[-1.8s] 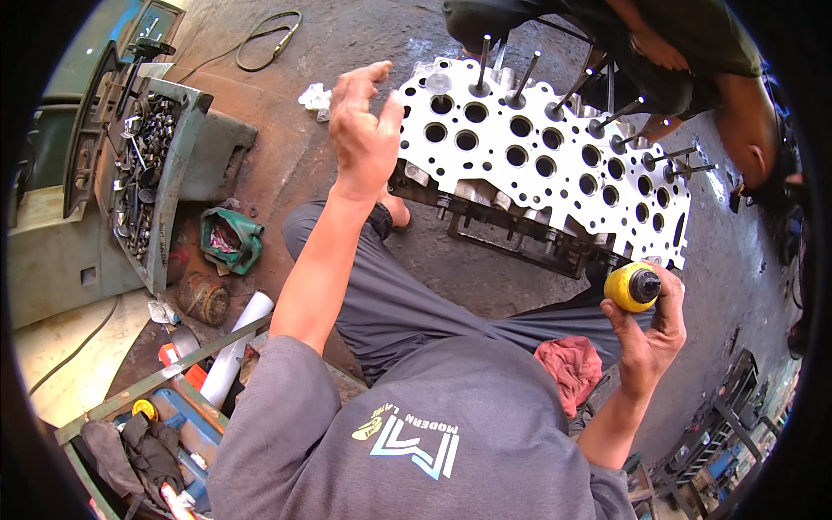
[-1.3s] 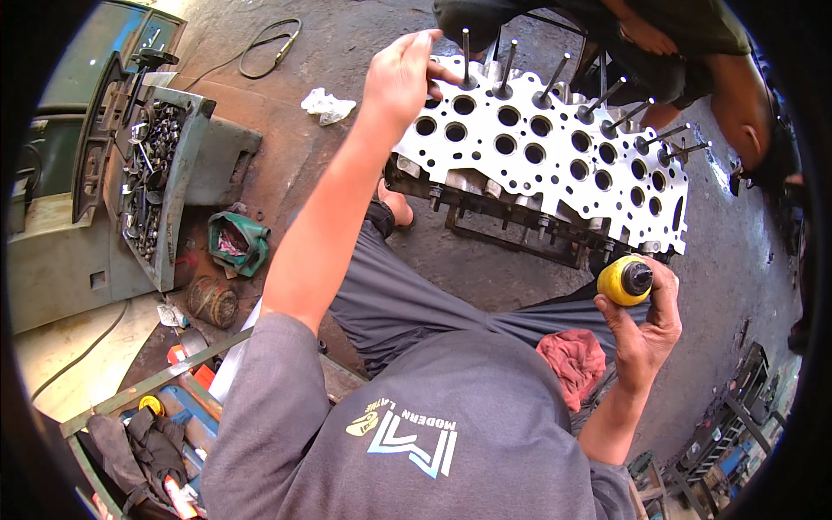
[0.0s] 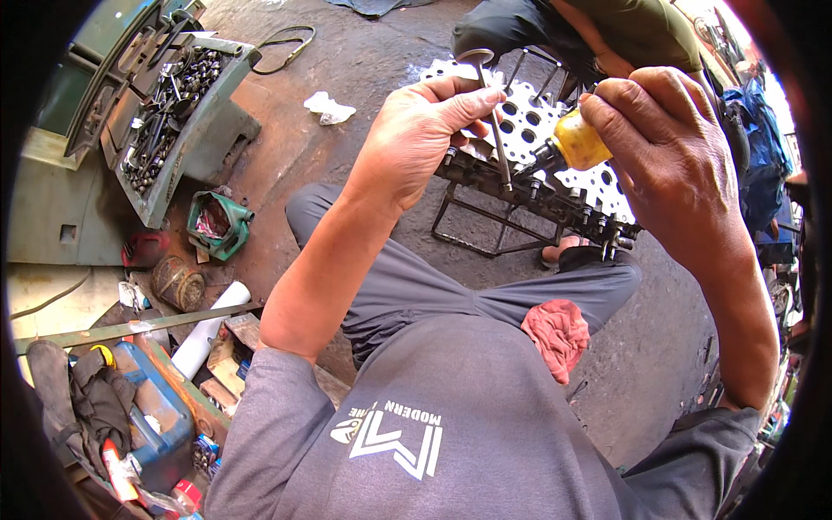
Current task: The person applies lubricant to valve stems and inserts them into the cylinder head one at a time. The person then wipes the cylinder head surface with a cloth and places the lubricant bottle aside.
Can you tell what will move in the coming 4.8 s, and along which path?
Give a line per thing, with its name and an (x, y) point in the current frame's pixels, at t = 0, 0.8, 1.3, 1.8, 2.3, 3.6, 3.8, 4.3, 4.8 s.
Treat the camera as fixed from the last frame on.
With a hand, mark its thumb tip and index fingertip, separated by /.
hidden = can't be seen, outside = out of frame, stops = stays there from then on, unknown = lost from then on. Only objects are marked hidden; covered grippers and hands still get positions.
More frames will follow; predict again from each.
yellow lubricant bottle: (576, 142) (591, 108) (596, 123) (587, 171) (607, 234) (589, 236) (584, 242) (578, 247) (601, 240)
steel engine valve: (494, 118) (523, 145) (529, 149) (525, 152) (475, 68) (478, 80) (478, 80) hidden hidden
steel engine valve: (515, 70) (515, 70) (515, 70) (515, 70) (515, 70) (515, 70) (515, 70) (515, 70) (488, 90)
left hand: (494, 90)/(501, 99) (530, 111)/(533, 125) (530, 110)/(541, 130) (520, 139)/(524, 147) (475, 75)/(473, 64) (489, 116)/(480, 76) (485, 115)/(475, 79) (475, 47)/(485, 59) (497, 92)/(486, 86)
right hand: (619, 141)/(593, 101) (643, 109)/(613, 68) (643, 121)/(613, 79) (634, 175)/(614, 141) (597, 254)/(618, 221) (576, 255)/(597, 221) (572, 261)/(593, 226) (567, 266)/(589, 231) (591, 258)/(613, 222)

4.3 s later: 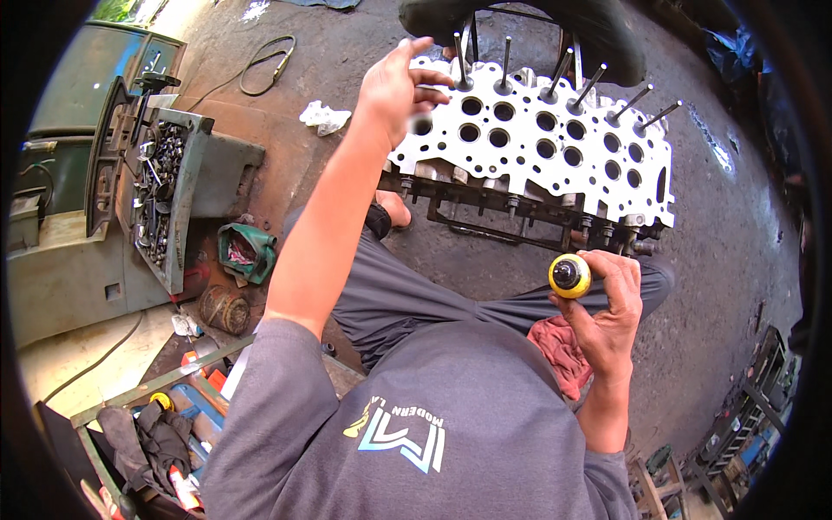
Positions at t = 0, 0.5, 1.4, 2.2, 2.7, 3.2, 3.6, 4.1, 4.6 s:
yellow lubricant bottle: (569, 276) (590, 278) (533, 248) (529, 215) (541, 215) (535, 247) (549, 234) (612, 267) (609, 266)
steel engine valve: (460, 60) (422, 105) (444, 202) (464, 231) (451, 230) (462, 226) (468, 215) (435, 103) (470, 87)
left hand: (406, 45)/(432, 50) (432, 105)/(420, 99) (425, 172)/(453, 168) (448, 199)/(476, 195) (429, 203)/(473, 191) (440, 192)/(485, 180) (451, 179)/(490, 176) (447, 124)/(437, 113) (476, 99)/(469, 90)
right hand: (559, 296)/(581, 258) (579, 297)/(603, 259) (609, 237)/(550, 206) (625, 205)/(547, 168) (639, 194)/(560, 157) (628, 230)/(558, 196) (632, 225)/(573, 198) (602, 285)/(627, 249) (594, 287)/(619, 251)

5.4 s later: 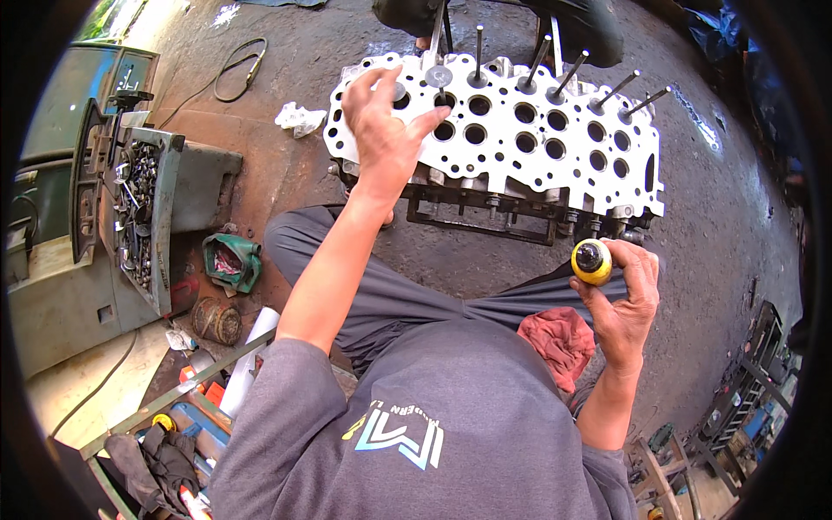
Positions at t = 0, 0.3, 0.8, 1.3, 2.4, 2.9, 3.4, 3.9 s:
yellow lubricant bottle: (591, 261) (583, 262) (578, 282) (590, 272) (512, 210) (536, 231) (542, 231) (530, 243)
steel engine valve: (478, 53) (478, 53) (478, 53) (388, 124) (430, 227) (430, 242) (426, 239) (431, 247)
left hand: (448, 112)/(406, 75) (467, 139)/(437, 88) (456, 27)/(485, 49) (394, 121)/(388, 91) (401, 187)/(433, 179) (415, 208)/(437, 196) (398, 196)/(444, 195) (403, 202)/(458, 196)
right hand: (579, 284)/(603, 246) (571, 285)/(595, 246) (565, 301)/(590, 266) (580, 290)/(602, 254) (620, 187)/(514, 153) (646, 219)/(557, 194) (648, 219)/(557, 194) (649, 217)/(548, 188)

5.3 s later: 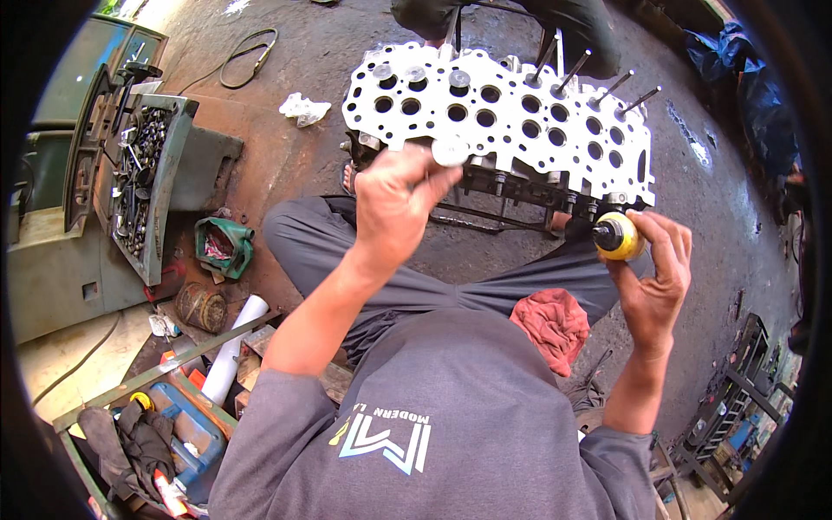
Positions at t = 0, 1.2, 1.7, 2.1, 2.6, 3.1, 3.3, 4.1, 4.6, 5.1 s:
yellow lubricant bottle: (616, 237) (597, 249) (596, 257) (600, 267) (585, 193) (556, 190) (549, 196) (573, 149) (557, 188) (559, 193)
steel engine valve: (449, 153) (490, 84) stops
steel engine valve: (546, 58) (546, 58) (546, 58) (510, 71) (450, 162) (442, 160) (448, 164) (477, 204) (466, 201) (475, 198)
left hand: (456, 170)/(446, 170) (479, 106)/(466, 69) (504, 48)/(514, 56) (514, 76)/(512, 69) (449, 122)/(459, 106) (427, 105)/(447, 103) (431, 110)/(452, 107) (473, 144)/(487, 137) (486, 144)/(485, 146) (496, 137)/(494, 139)
right hand: (610, 254)/(629, 214) (584, 267)/(608, 233) (581, 276)/(610, 242) (583, 285)/(614, 253) (624, 210)/(616, 164) (630, 185)/(580, 143) (629, 185)/(572, 142) (657, 153)/(596, 100) (646, 175)/(581, 128) (637, 186)/(586, 143)

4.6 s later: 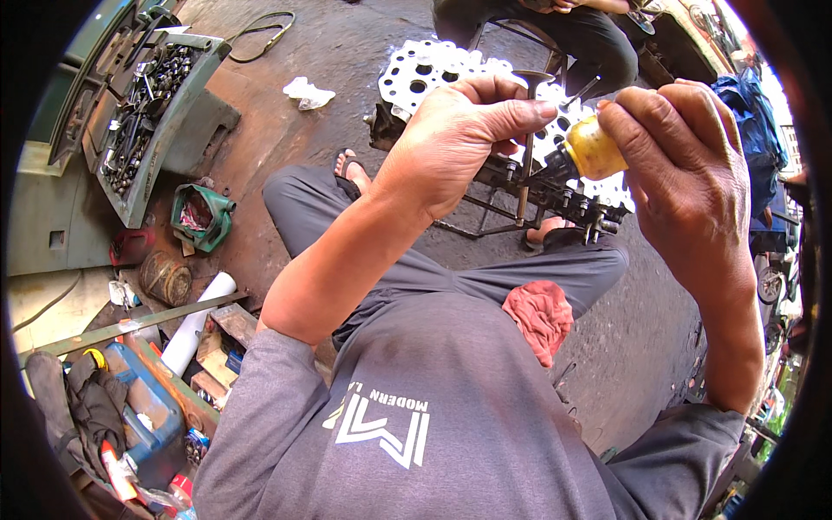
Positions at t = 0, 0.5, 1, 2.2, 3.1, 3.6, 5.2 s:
yellow lubricant bottle: (590, 149) (591, 154) (622, 203) (601, 251) (594, 257) (612, 204) (601, 126)
steel engine valve: (528, 146) (530, 148) (494, 159) (540, 101) hidden hidden hidden
steel engine valve: (582, 92) (582, 92) (582, 92) (582, 92) (578, 93) (515, 98) (519, 130)
left hand: (550, 106)/(541, 113) (552, 107)/(544, 112) (500, 173)/(496, 163) (539, 114)/(530, 98) (573, 79)/(573, 98) (517, 94)/(517, 79) (527, 101)/(532, 104)
right hand: (648, 151)/(616, 105) (642, 157)/(616, 117) (629, 222)/(638, 183) (586, 266)/(611, 241) (577, 273)/(607, 244) (617, 223)/(633, 185) (652, 138)/(621, 85)

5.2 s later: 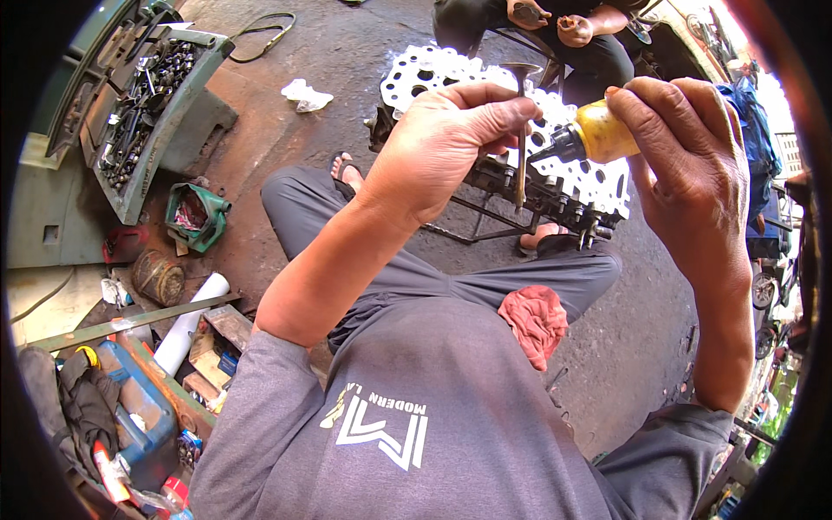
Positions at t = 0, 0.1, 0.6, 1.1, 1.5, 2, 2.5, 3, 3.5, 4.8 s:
yellow lubricant bottle: (599, 134) (602, 139) (590, 156) (588, 164) (636, 179) (690, 193) (689, 193) (685, 185) stops
steel engine valve: (521, 136) (517, 133) (517, 140) (526, 153) (498, 154) (570, 101) (557, 122) (559, 119) (552, 122) hidden
left hand: (530, 108)/(534, 112) (518, 97)/(533, 110) (506, 103)/(536, 110) (517, 114)/(543, 122) (500, 165)/(497, 159) (571, 112)/(567, 99) (556, 130)/(554, 122) (558, 129)/(556, 122) (551, 142)/(544, 104) (562, 95)/(557, 99)
right hand: (648, 146)/(620, 95) (649, 149)/(620, 99) (643, 161)/(614, 110) (643, 168)/(616, 120) (645, 204)/(659, 161) (689, 185)/(695, 194) (685, 185)/(692, 195) (682, 178)/(689, 187) (681, 176)/(687, 184) (678, 175)/(685, 181)

